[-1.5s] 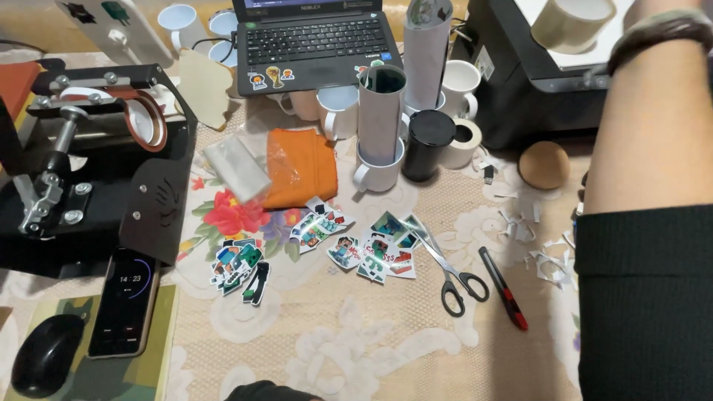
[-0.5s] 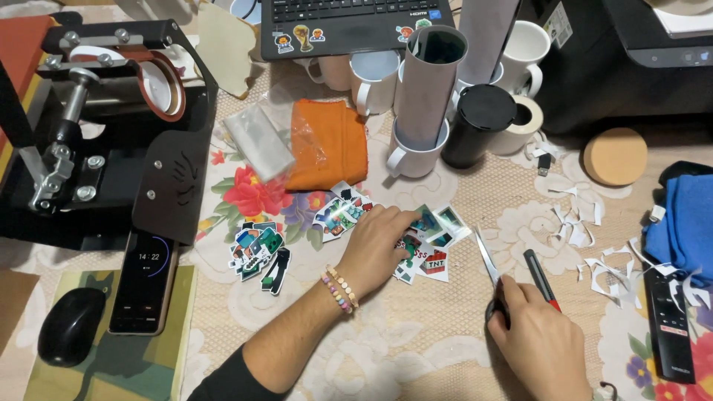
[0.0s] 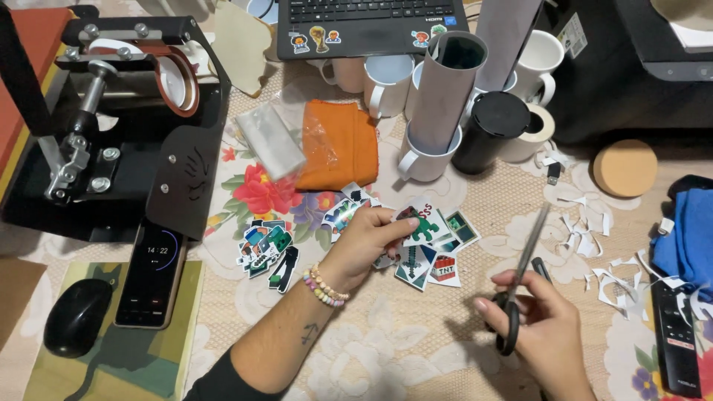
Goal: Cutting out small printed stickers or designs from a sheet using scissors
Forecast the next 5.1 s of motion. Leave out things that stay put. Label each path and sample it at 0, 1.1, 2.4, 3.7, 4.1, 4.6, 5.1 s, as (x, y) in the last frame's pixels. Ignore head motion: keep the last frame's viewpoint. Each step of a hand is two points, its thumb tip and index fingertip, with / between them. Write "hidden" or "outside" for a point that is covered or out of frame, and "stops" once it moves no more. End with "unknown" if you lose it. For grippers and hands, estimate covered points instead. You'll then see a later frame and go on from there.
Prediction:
black-handled scissors: (514, 290) (497, 243) (460, 329) (454, 319) (453, 311) stops
green creeper sticker with red SSS lettering: (422, 224) (445, 247) (415, 280) (413, 281) (418, 280) stops
left hand: (419, 223)/(389, 243) (428, 249)/(433, 234) (437, 281)/(431, 286) (437, 285)/(408, 298) (441, 283)/(423, 296) (443, 283)/(431, 302) (445, 285)/(436, 294)
right hand: (479, 307)/(492, 284) (454, 259)/(477, 252) (428, 361)/(451, 352) (429, 354)/(444, 348) (430, 350)/(447, 347) (427, 339)/(439, 339) (430, 335)/(440, 333)

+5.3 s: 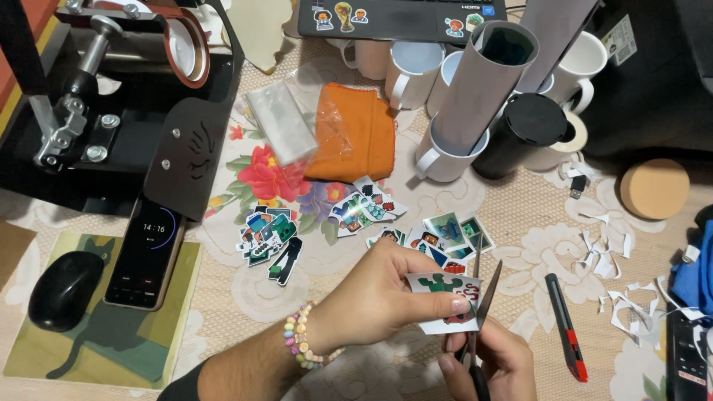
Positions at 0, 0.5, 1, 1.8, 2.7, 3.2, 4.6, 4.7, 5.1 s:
black-handled scissors: (474, 332) (471, 335) (473, 336) (478, 333) (483, 342) (485, 296) (505, 290) (503, 289) (514, 289)
green creeper sticker with red SSS lettering: (446, 301) (444, 305) (444, 308) (452, 314) (452, 318) (449, 274) (480, 218) (482, 228) (496, 247)
left hand: (469, 305)/(456, 314) (466, 309)/(454, 320) (469, 315)/(455, 325) (477, 318)/(466, 327) (474, 325)/(470, 322) (473, 283)/(472, 275) (496, 206)/(466, 236) (498, 216)/(463, 247) (511, 235)/(485, 264)
right hand: (438, 350)/(452, 354) (439, 351)/(443, 346) (448, 340)/(441, 321) (448, 351)/(474, 312) (448, 350)/(449, 317) (451, 312)/(449, 287) (464, 306)/(481, 304) (464, 305)/(479, 303) (474, 301)/(477, 287)

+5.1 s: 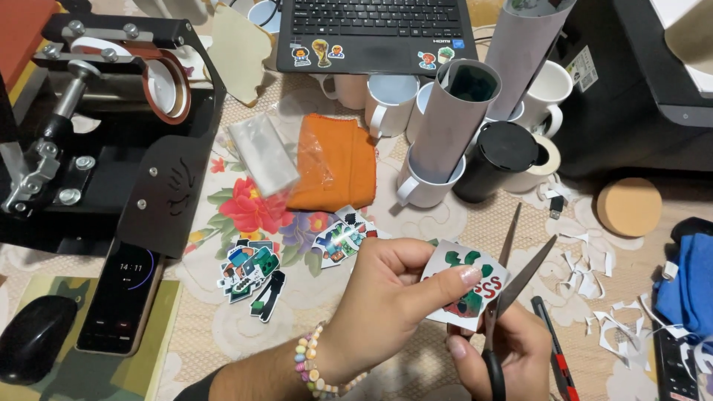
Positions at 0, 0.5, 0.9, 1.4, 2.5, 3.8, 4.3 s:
black-handled scissors: (491, 322) (491, 322) (488, 318) (479, 319) (471, 324) stops
green creeper sticker with red SSS lettering: (465, 285) (467, 286) (462, 284) (443, 284) (425, 293) (423, 296) (426, 303)
left hand: (479, 273)/(456, 303) (481, 277)/(461, 301) (476, 275)/(444, 303) (462, 278)/(442, 300) (448, 293)/(447, 304) (447, 301)/(433, 311) (451, 309)/(433, 322)
right hand: (453, 336)/(456, 320) (454, 337)/(455, 311) (453, 334)/(460, 328) (441, 341)/(461, 341) (441, 349)/(461, 354) (440, 353)/(465, 362) (442, 353)/(465, 358)

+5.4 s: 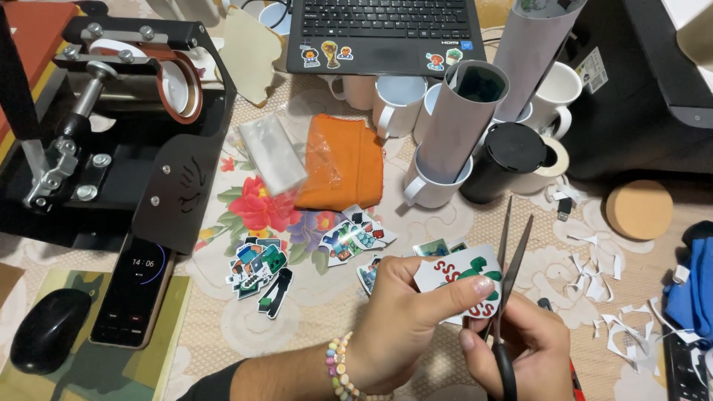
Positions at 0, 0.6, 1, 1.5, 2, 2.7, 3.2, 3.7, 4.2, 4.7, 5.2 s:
green creeper sticker with red SSS lettering: (460, 283) (461, 280) (453, 281) (448, 283) (443, 289) (454, 281) (471, 268) (471, 269) (468, 266) (459, 269) (457, 279)
left hand: (493, 283)/(474, 311) (494, 286)/(475, 308) (483, 287)/(444, 302) (476, 294)/(457, 300) (468, 305)/(459, 302) (474, 300)/(472, 297) (489, 280)/(475, 312) (490, 278)/(479, 310) (490, 280)/(478, 305) (468, 286)/(459, 286) (468, 298)/(458, 299)
right hand: (462, 332)/(478, 336) (464, 338)/(482, 342) (463, 340)/(482, 347) (462, 346)/(482, 349) (462, 353)/(485, 355) (467, 345)/(488, 353) (464, 334)/(478, 333) (467, 328)/(480, 328) (469, 333)/(487, 334) (468, 345)/(492, 349) (467, 349)/(490, 357)

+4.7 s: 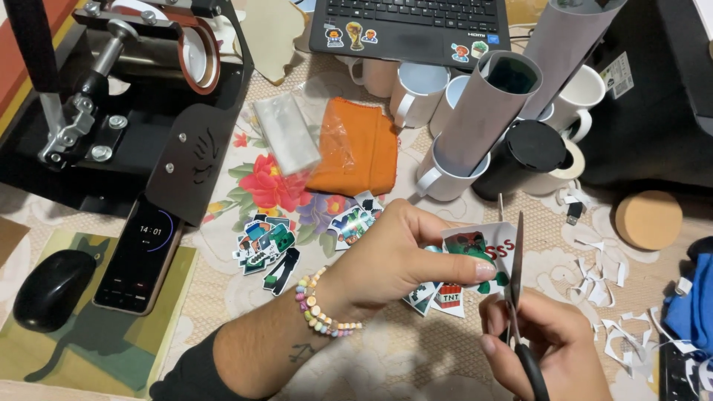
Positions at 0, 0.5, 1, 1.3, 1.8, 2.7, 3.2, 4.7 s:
green creeper sticker with red SSS lettering: (481, 258) (479, 268) (483, 270) (487, 271) (490, 266) (498, 270) (499, 270) (501, 240)
left hand: (490, 275)/(480, 275) (489, 287)/(477, 288) (496, 286)/(498, 283) (506, 289)/(491, 309) (508, 283)/(495, 296) (511, 289)/(491, 298) (510, 290)/(494, 294) (496, 258)/(482, 267)
right hand: (478, 336)/(501, 342) (478, 339)/(499, 349) (479, 336)/(501, 341) (478, 334)/(495, 334) (478, 325)/(494, 327) (488, 327)/(493, 325) (486, 326)/(498, 326) (473, 331)/(488, 328)

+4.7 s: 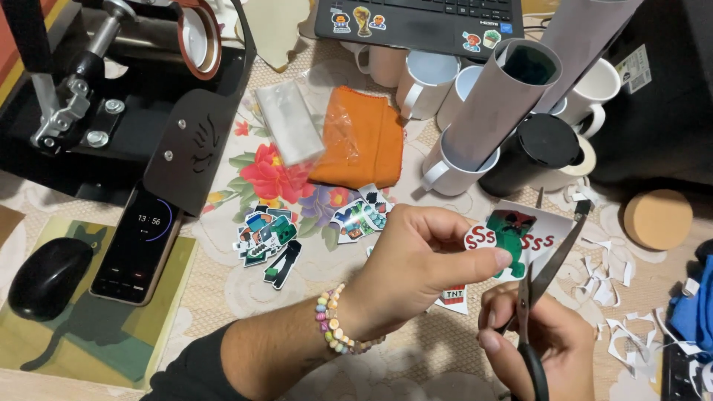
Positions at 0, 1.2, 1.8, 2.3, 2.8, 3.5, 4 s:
black-handled scissors: (524, 309) (525, 308) (532, 316) (534, 323) (538, 323) (539, 318) (523, 312)
green creeper sticker with red SSS lettering: (515, 239) (516, 244) (516, 256) (515, 267) (523, 270) (525, 265) (509, 268)
left hand: (508, 258)/(494, 267) (512, 263)/(469, 283) (510, 278)/(464, 291) (503, 290)/(479, 288) (510, 291)/(497, 288) (515, 289)/(504, 288) (506, 250)/(507, 245)
right hand: (480, 331)/(495, 328) (483, 329)/(503, 334) (498, 343)/(518, 351) (502, 353)/(522, 360) (500, 350)/(514, 350) (499, 344)/(515, 346) (486, 341)/(502, 345)

